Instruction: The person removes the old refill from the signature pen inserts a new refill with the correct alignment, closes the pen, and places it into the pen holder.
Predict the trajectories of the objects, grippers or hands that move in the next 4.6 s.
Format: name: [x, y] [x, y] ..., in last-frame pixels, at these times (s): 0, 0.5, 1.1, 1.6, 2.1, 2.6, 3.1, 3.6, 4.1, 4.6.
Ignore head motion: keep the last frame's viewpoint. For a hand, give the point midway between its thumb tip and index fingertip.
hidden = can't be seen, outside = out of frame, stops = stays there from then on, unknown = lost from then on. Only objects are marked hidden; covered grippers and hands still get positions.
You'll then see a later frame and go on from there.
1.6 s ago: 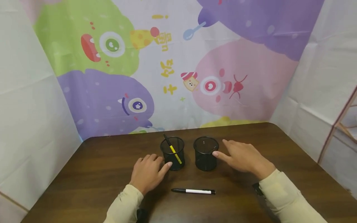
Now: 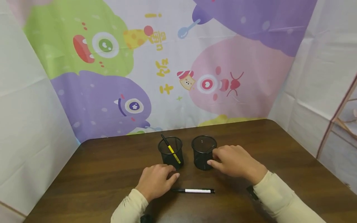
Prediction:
black pen grip section: [179, 191] [179, 191] [179, 191] [179, 191] [179, 191] [181, 188] [179, 179] [182, 170] [180, 170] [179, 169]
white pen barrel: [198, 191] [198, 191] [198, 191] [198, 191] [194, 191] [195, 187] [192, 178] [195, 171] [195, 171] [193, 170]
right hand: [210, 161] [206, 165] [198, 175] [196, 184] [197, 187] [200, 185] [198, 176] [200, 169] [198, 170] [193, 171]

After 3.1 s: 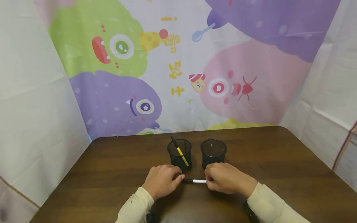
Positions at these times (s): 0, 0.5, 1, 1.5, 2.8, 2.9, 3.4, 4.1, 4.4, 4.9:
black pen grip section: [188, 181] [191, 173] [189, 172] [188, 171] [191, 175] [192, 175] [189, 173] [190, 174] [191, 174] [192, 175]
white pen barrel: [201, 181] [204, 174] [205, 174] [202, 173] [204, 175] stops
left hand: [181, 172] [188, 170] [190, 171] [190, 170] [188, 175] [188, 174] [192, 172] [190, 175] stops
right hand: [207, 179] [209, 173] [207, 174] stops

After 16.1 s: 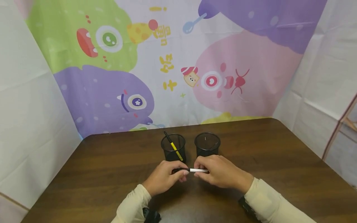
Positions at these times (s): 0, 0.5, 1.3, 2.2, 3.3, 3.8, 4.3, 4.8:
black pen grip section: [181, 170] [180, 168] [179, 169] [177, 169] [174, 168] [175, 169] [173, 169] [172, 168]

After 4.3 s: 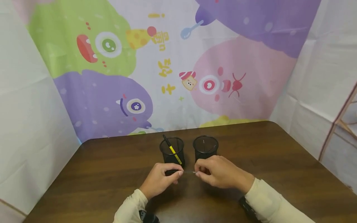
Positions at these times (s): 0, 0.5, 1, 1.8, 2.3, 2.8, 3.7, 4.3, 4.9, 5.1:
right hand: [194, 171] [197, 170] [199, 169] [203, 175] [205, 177] [205, 179] [199, 172] [195, 169] stops

